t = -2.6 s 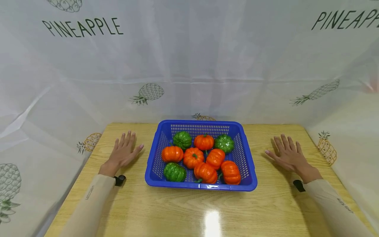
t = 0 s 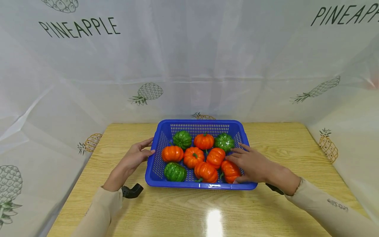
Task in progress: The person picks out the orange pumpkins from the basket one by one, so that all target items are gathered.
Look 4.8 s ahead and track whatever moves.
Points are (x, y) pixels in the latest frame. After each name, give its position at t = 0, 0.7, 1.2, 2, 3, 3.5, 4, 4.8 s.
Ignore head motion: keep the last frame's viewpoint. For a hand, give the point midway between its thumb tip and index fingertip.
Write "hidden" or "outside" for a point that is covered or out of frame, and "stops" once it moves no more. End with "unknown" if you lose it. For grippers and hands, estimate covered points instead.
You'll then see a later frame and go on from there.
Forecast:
orange toy pumpkin: (231, 172) (231, 171) (232, 160) (241, 144) (264, 137) (262, 140) stops
right hand: (231, 173) (230, 174) (234, 163) (247, 146) (272, 138) (269, 140) (271, 143) (262, 138)

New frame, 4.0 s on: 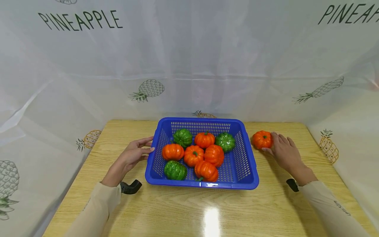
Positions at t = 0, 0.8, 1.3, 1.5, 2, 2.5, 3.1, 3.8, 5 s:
orange toy pumpkin: (207, 171) (207, 171) (207, 171) (207, 171) (207, 171) (207, 171) (207, 172) (223, 158) (269, 142)
right hand: (271, 143) (263, 138) (227, 150) (220, 158) (210, 169) (205, 175) (204, 176) (225, 160) (277, 143)

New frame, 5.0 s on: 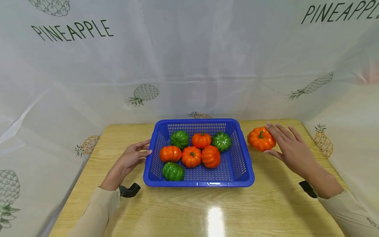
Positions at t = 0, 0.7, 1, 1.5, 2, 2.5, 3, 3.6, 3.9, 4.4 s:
orange toy pumpkin: (262, 140) (280, 136) (283, 137) (282, 138) (279, 140) stops
right hand: (270, 140) (288, 136) (291, 137) (290, 137) (289, 141) (285, 136) (244, 135) (213, 147) (206, 153) (206, 159)

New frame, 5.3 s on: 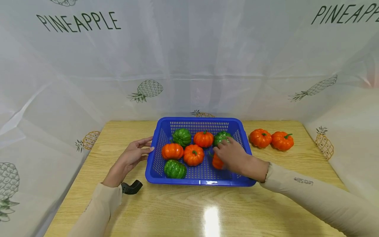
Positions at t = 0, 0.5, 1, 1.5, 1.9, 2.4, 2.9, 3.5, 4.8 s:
orange toy pumpkin: (222, 159) (225, 151) (243, 142) (263, 141) (267, 145) (265, 153) stops
right hand: (221, 161) (228, 153) (247, 144) (270, 144) (276, 148) (271, 157) (272, 160) (274, 161) (261, 149)

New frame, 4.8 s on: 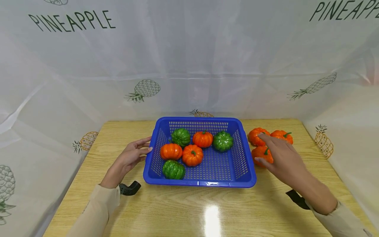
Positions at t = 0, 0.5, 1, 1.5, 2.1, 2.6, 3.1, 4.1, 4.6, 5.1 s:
orange toy pumpkin: (203, 139) (203, 139) (203, 139) (203, 139) (203, 139) (202, 140) (204, 135) (237, 137) (250, 142) (264, 144)
right hand: (261, 150) (231, 145) (215, 141) (208, 138) (206, 140) (205, 140) (207, 136) (244, 138) (258, 145) (274, 149)

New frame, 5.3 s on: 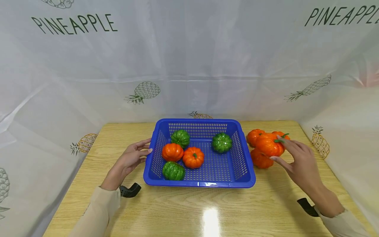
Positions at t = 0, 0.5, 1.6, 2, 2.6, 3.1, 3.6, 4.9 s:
orange toy pumpkin: (270, 145) (282, 149) (288, 156) stops
right hand: (279, 151) (289, 152) (295, 159) (294, 161) (293, 156) (263, 147) (222, 144) (186, 154)

